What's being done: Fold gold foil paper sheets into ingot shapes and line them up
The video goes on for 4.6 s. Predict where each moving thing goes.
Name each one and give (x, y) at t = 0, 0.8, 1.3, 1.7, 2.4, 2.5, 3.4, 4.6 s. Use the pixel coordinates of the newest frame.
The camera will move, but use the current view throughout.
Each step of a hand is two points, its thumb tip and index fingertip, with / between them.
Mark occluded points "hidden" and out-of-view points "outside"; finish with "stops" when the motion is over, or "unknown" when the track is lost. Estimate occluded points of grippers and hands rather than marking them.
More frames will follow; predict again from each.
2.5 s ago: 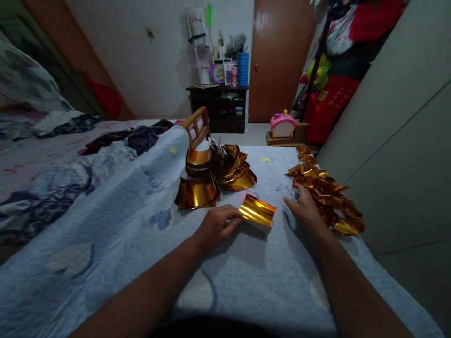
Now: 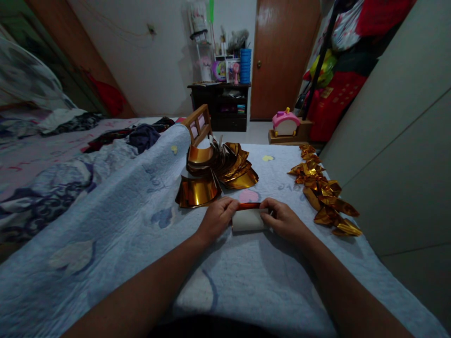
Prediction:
gold foil paper sheet: (248, 217) (249, 230) (255, 214) (252, 207) (254, 224) (254, 222) (251, 222) (254, 218)
left hand: (239, 202)/(242, 210) (237, 204)/(236, 197) (247, 216)/(248, 204) (243, 224)/(251, 210) (240, 228)/(244, 227) (242, 225)/(245, 225) (240, 216)/(241, 216) (249, 214)/(244, 207)
right hand: (261, 215)/(260, 215) (260, 218)/(252, 214) (270, 208)/(262, 204) (269, 224)/(257, 212) (265, 220)/(263, 225) (264, 216)/(263, 220) (263, 218)/(258, 209) (262, 212)/(261, 212)

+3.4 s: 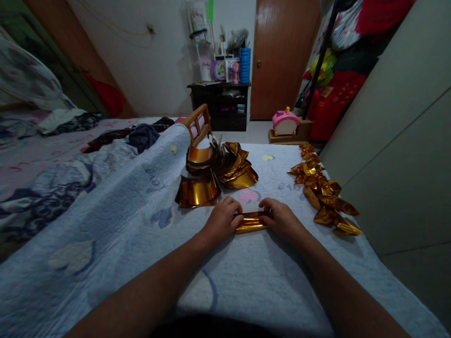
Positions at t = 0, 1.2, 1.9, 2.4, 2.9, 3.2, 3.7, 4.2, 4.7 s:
left hand: (240, 216)/(241, 216) (249, 214)/(244, 207) (248, 211)/(244, 215) (247, 212)/(244, 213) (244, 208)/(241, 215) (243, 208)/(241, 214) stops
right hand: (263, 217)/(258, 209) (261, 211)/(261, 212) (262, 209)/(263, 214) (263, 208)/(264, 214) (263, 210)/(265, 213) (264, 209)/(266, 212) (265, 208)/(267, 213) (265, 209)/(266, 212) (263, 211)/(262, 215)

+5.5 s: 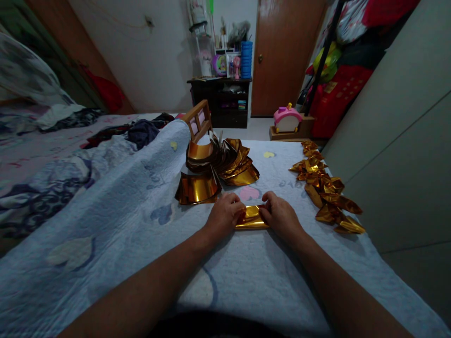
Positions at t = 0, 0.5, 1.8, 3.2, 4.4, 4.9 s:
left hand: (241, 210)/(244, 214) (249, 219)/(247, 215) (242, 223)/(247, 215) (243, 226)/(246, 224) (252, 236)/(248, 225) (248, 220)/(248, 222)
right hand: (263, 208)/(261, 202) (261, 211)/(256, 217) (247, 221)/(255, 215) (248, 222)/(250, 216) (261, 230)/(256, 224) (253, 218)/(251, 219)

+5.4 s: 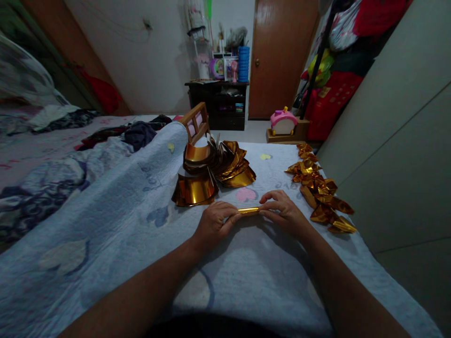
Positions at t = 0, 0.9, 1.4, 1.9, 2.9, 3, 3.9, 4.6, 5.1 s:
gold foil paper sheet: (249, 211) (247, 201) (247, 214) stops
left hand: (241, 215)/(243, 218) (236, 209)/(241, 203) (239, 223)/(239, 225) (238, 220)/(239, 224) (236, 216)/(237, 219) (236, 216)/(237, 219) (236, 216)/(237, 216) (244, 230)/(251, 221) (245, 231)/(251, 222)
right hand: (259, 212)/(257, 212) (261, 209)/(258, 209) (260, 221)/(259, 224) (260, 217)/(259, 225) (259, 213)/(259, 219) (259, 213)/(259, 218) (259, 214)/(261, 216) (260, 212)/(263, 217) (272, 206)/(271, 208)

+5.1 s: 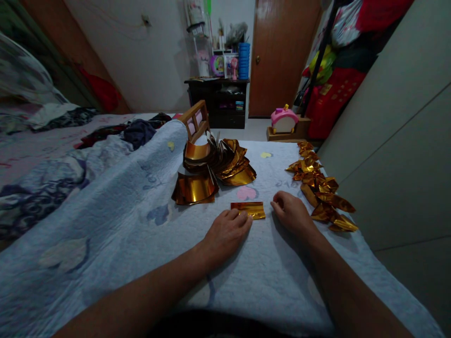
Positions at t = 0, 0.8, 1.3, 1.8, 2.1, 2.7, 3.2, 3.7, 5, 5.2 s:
left hand: (245, 229)/(251, 220) (236, 230)/(240, 228) (235, 230)/(239, 228) (233, 230)/(238, 231) (233, 232)/(237, 233) (237, 224)/(237, 227) (241, 220)/(242, 219) (241, 220)/(244, 214) (240, 208)/(239, 215) (241, 207)/(241, 212)
right hand: (272, 204)/(272, 207) (251, 212)/(249, 214) (244, 214)/(247, 211) (253, 215)/(250, 194) (261, 215)/(257, 192) (260, 212)/(256, 211) (256, 215)/(253, 216) (256, 214)/(254, 217) (257, 213)/(256, 211) (258, 210)/(257, 206)

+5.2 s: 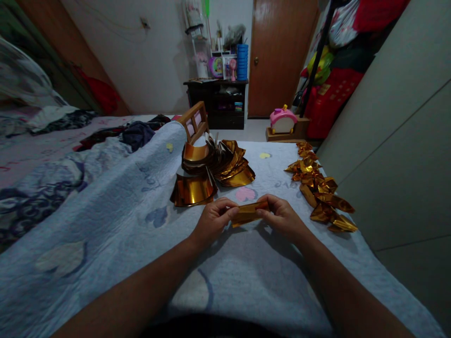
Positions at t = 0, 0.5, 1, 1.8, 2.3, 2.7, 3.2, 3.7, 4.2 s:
gold foil paper sheet: (248, 213) (249, 203) (252, 214) (254, 215) (243, 206) (240, 208) (244, 208) (246, 209) (242, 206)
left hand: (239, 208)/(240, 214) (235, 207)/(240, 205) (238, 211)/(230, 189) (236, 208)/(229, 205) (251, 219)/(252, 207) (239, 203)/(241, 198) (239, 204)/(231, 189) (242, 212)/(245, 210) (237, 209)/(239, 203)
right hand: (256, 212)/(255, 207) (258, 208)/(259, 204) (258, 207)/(261, 206) (260, 208)/(265, 207) (250, 221)/(250, 215) (259, 210)/(256, 206) (255, 205)/(260, 203) (259, 204)/(262, 200) (256, 216)/(246, 204)

